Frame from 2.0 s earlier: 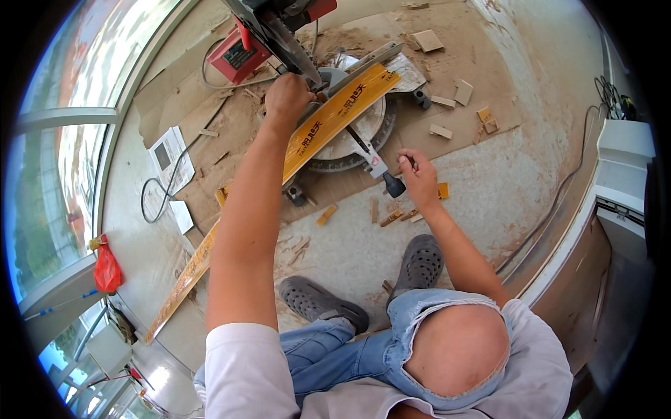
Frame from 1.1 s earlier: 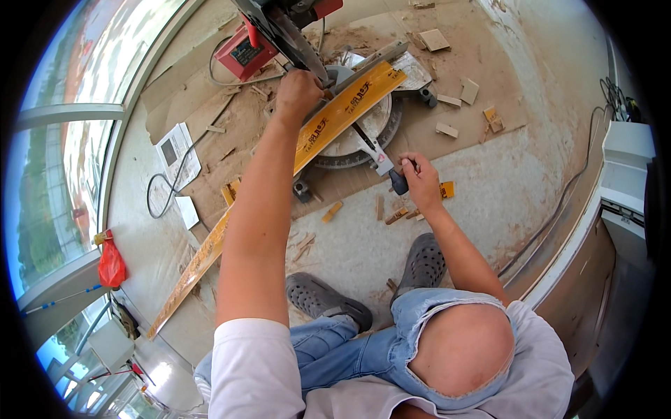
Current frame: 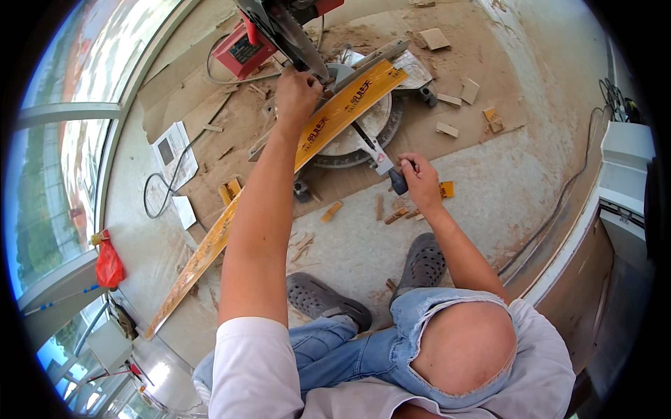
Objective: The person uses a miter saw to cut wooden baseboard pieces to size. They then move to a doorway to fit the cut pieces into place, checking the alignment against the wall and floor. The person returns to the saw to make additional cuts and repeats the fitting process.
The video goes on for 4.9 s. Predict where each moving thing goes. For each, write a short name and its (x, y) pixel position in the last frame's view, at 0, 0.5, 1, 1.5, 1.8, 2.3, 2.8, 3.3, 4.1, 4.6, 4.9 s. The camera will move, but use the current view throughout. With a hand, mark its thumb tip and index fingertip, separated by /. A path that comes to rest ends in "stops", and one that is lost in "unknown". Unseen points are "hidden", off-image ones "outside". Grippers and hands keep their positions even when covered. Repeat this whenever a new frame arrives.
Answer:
long baseboard with yellow backing: (304, 147) (304, 147) (304, 147) (304, 147) (304, 147) (283, 151) (276, 132) (280, 125) (282, 129) (289, 127) (284, 134)
red miter saw: (325, 80) (325, 80) (325, 80) (325, 80) (325, 80) (325, 80) (325, 80) (325, 80) (320, 66) (332, 58) (332, 56)
left hand: (319, 86)/(314, 84) (263, 86)/(261, 90) (325, 91)/(322, 90) (307, 82)/(298, 81) (284, 145)/(259, 125) (279, 163)/(270, 140) (274, 149)/(266, 143) (285, 144)/(270, 140) (287, 143)/(274, 140) (282, 144)/(267, 141) (279, 144)/(266, 144)
right hand: (405, 161)/(402, 157) (403, 160)/(399, 157) (406, 163)/(402, 159) (406, 165)/(403, 161) (421, 111)/(423, 91) (391, 72)/(380, 57) (378, 65)/(372, 53) (379, 66)/(379, 55) outside outside outside

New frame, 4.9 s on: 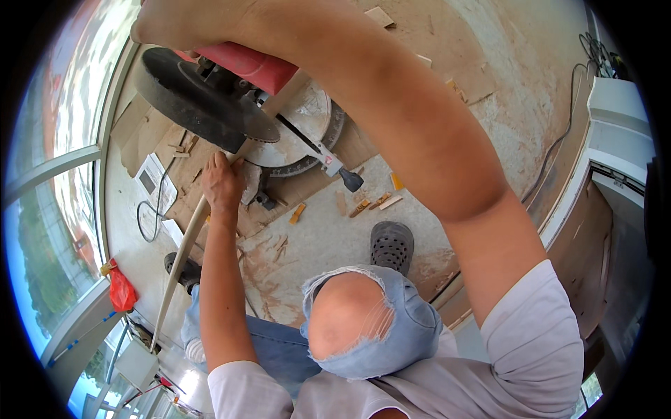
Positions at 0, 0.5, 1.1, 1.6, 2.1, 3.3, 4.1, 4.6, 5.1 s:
long baseboard with yellow backing: (231, 159) (234, 149) (238, 148) (209, 204) (208, 203) (213, 194) (238, 138) (201, 195) (276, 209)
red miter saw: (236, 94) (239, 90) (228, 101) (176, 179) (218, 148) (252, 96) stops
short beige baseboard offcut: hidden hidden hidden hidden hidden (289, 86) (439, 174) (441, 177) (447, 191)
left hand: (239, 160)/(226, 163) (240, 157)/(226, 160) (243, 156)/(229, 157) (247, 153)/(235, 151) (246, 151)/(236, 148) (245, 156)/(231, 154) (230, 166)/(221, 149) (188, 249)/(181, 244) (253, 244)/(247, 238)
right hand: (151, 14)/outside (170, 0)/outside (161, 6)/outside (265, 69)/(266, 31) (341, 114)/(343, 76) (327, 59)/(323, 52) (466, 176)/(467, 166) (471, 184)/(474, 172) (419, 186)/(417, 177)

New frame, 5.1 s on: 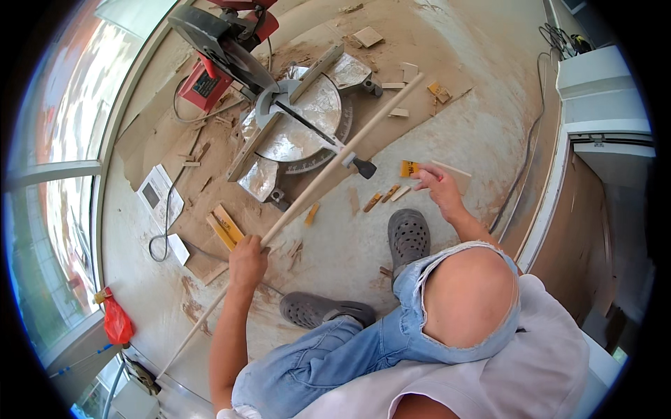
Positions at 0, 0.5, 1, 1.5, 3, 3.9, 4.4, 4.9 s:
long baseboard with yellow backing: (285, 220) (317, 215) (292, 145) (269, 138) (263, 140) (313, 76) (296, 97) (321, 71)
short beige baseboard offcut: (451, 170) (438, 178) stops
left hand: (266, 251)/(260, 245) (244, 293)/(238, 290) (230, 242)/(221, 243) (229, 210)/(219, 207) (187, 268)/(176, 270) (255, 156)/(243, 151) (242, 176)/(225, 170) (263, 150)/(254, 147)
right hand: (425, 172)/(420, 167) (452, 80)/(442, 90) (410, 41)/(397, 43) (412, 128)/(403, 127) (430, 159)/(424, 155) (395, 150)/(390, 146) (400, 154)/(395, 151) (361, 168)/(369, 161)

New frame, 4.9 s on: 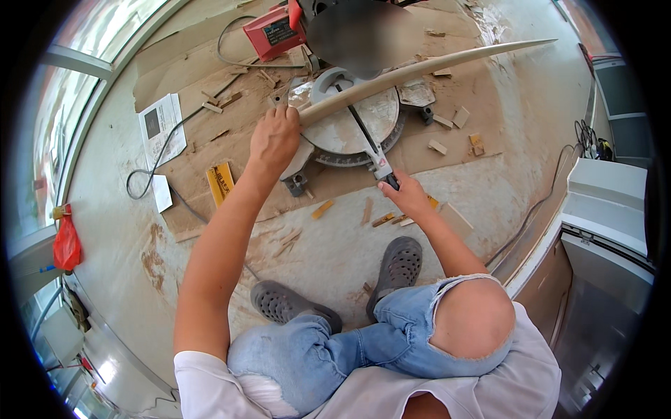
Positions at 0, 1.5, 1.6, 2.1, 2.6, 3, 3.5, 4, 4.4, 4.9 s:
long baseboard with yellow backing: (393, 79) (403, 73) (404, 75) (415, 69) (403, 73) (401, 74) (403, 67) (405, 65) (397, 63) (410, 63)
red miter saw: (341, 82) (339, 87) (335, 87) (338, 85) (339, 84) (338, 86) (338, 78) (327, 74) stops
left hand: (298, 127)/(292, 120) (309, 120)/(304, 115) (310, 121)/(304, 114) (311, 121)/(304, 114) (310, 120)/(303, 114) (313, 121)/(304, 113) (313, 118)/(306, 110) (313, 119)/(302, 112) (312, 116)/(305, 111) (321, 112)/(312, 106)
right hand: (382, 184)/(390, 180) (386, 188)/(389, 187) (394, 183)/(396, 182) (408, 169)/(402, 160) (408, 167)/(410, 159) (409, 166)/(412, 157) (416, 155)/(417, 146) (437, 157)/(439, 145) outside outside

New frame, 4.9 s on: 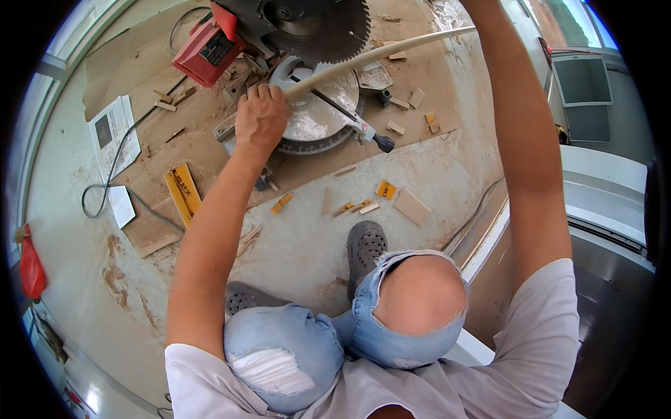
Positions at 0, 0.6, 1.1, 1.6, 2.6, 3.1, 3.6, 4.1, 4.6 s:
long baseboard with yellow backing: (372, 56) (362, 58) (362, 56) (356, 59) (366, 57) (301, 89) stops
right hand: outside (369, 146)/(374, 139) (369, 149)/(367, 148) (375, 141)/(368, 138) unknown

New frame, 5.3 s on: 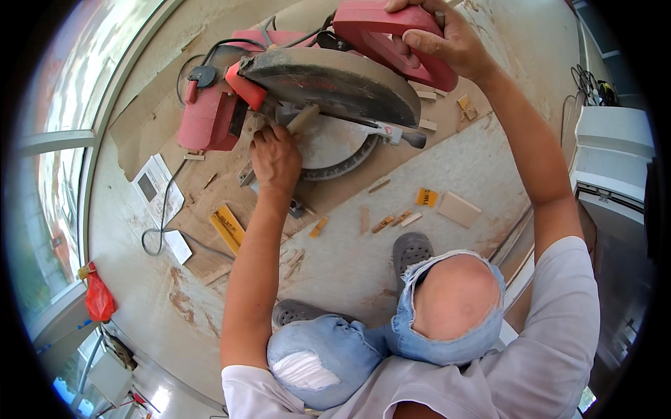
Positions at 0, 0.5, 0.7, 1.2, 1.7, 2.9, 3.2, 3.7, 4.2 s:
long baseboard with yellow backing: (304, 118) (500, 94) stops
red miter saw: (320, 92) (294, 89) (285, 86) (281, 82) (274, 92) (286, 100) (296, 100) (305, 96) (305, 95)
short mitered baseboard piece: hidden (288, 127) (289, 131) (289, 131) (282, 136) stops
left hand: (297, 136)/(282, 134) (289, 136)/(275, 133) (286, 146)/(272, 143) (283, 148)/(272, 145) (271, 157)/(262, 150) (260, 168)/(247, 164) stops
right hand: (405, 34)/(392, 8) outside outside outside (430, 57)/(427, 67) (391, 130)/(400, 142) (385, 146)/(393, 161) (350, 178)/(353, 195) (349, 176)/(352, 194)

